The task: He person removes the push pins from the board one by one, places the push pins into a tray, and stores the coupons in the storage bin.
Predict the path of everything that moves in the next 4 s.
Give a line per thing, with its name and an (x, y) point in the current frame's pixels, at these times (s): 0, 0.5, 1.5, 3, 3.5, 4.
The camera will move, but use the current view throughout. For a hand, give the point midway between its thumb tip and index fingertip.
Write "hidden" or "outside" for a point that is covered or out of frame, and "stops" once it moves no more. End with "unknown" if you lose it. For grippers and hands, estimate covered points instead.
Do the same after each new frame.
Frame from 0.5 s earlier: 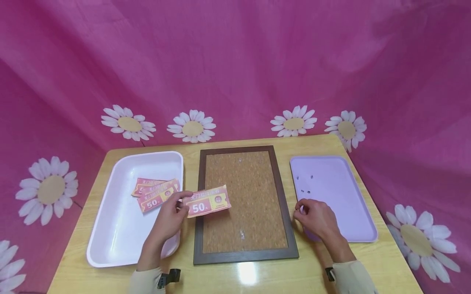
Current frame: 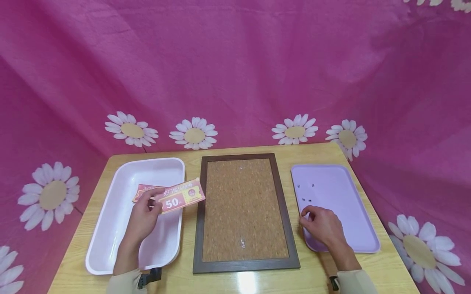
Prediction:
pink and yellow 50 coupon: (180, 196) (171, 194) (164, 191) (159, 196) (160, 199) (161, 201)
small push pin: (305, 216) (309, 214) (314, 215) (318, 216) stops
left hand: (169, 194) (160, 193) (154, 190) (150, 194) (151, 198) (152, 199)
right hand: (302, 215) (305, 213) (311, 213) (316, 214) stops

